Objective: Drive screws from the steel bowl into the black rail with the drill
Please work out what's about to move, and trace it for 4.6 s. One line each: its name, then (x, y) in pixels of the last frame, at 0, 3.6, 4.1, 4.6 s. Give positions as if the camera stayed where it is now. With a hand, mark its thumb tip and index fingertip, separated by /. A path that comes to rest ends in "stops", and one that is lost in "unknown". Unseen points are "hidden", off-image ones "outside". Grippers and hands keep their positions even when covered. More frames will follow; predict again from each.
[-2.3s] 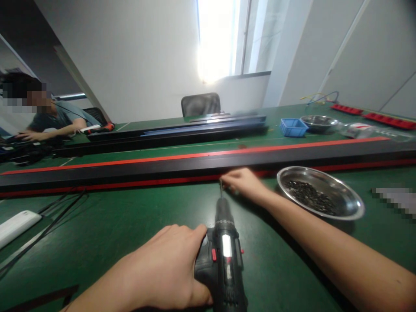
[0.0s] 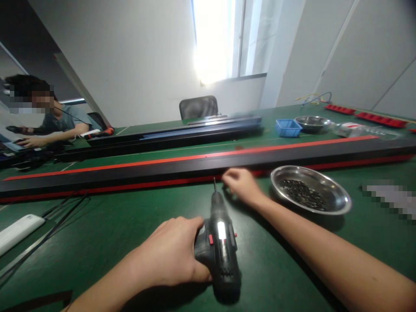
right hand: (225, 179)/(222, 183) (306, 305)/(299, 303) (283, 161)/(287, 173) (292, 188)/(291, 192)

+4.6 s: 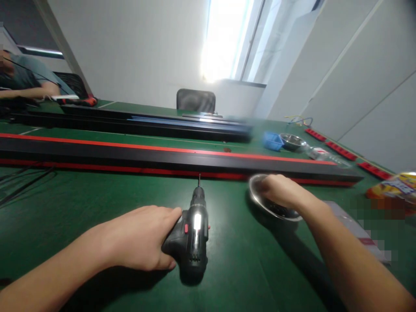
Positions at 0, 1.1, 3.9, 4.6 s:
black cordless drill: (192, 236) (188, 240) hidden (203, 247)
right hand: (265, 195)/(264, 198) (215, 181)/(212, 184) (212, 174)/(205, 176) (211, 184)/(202, 178)

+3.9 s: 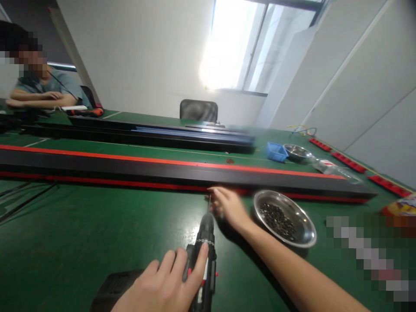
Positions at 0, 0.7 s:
right hand: (214, 190)/(208, 191) (213, 200)/(204, 193)

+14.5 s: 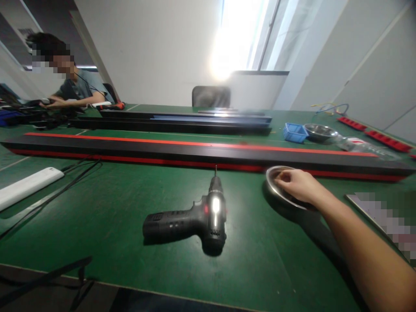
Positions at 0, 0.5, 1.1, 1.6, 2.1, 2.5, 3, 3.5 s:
black cordless drill: (208, 218) (208, 218) (208, 218) (214, 234) (216, 235) (217, 235) (215, 231) (214, 218)
right hand: (276, 181)/(277, 185) (277, 181)/(277, 184) (281, 173)/(281, 176) (228, 168)/(225, 170) (219, 168)/(217, 171) (220, 168)/(217, 174) (223, 166)/(219, 167) (273, 164)/(278, 169)

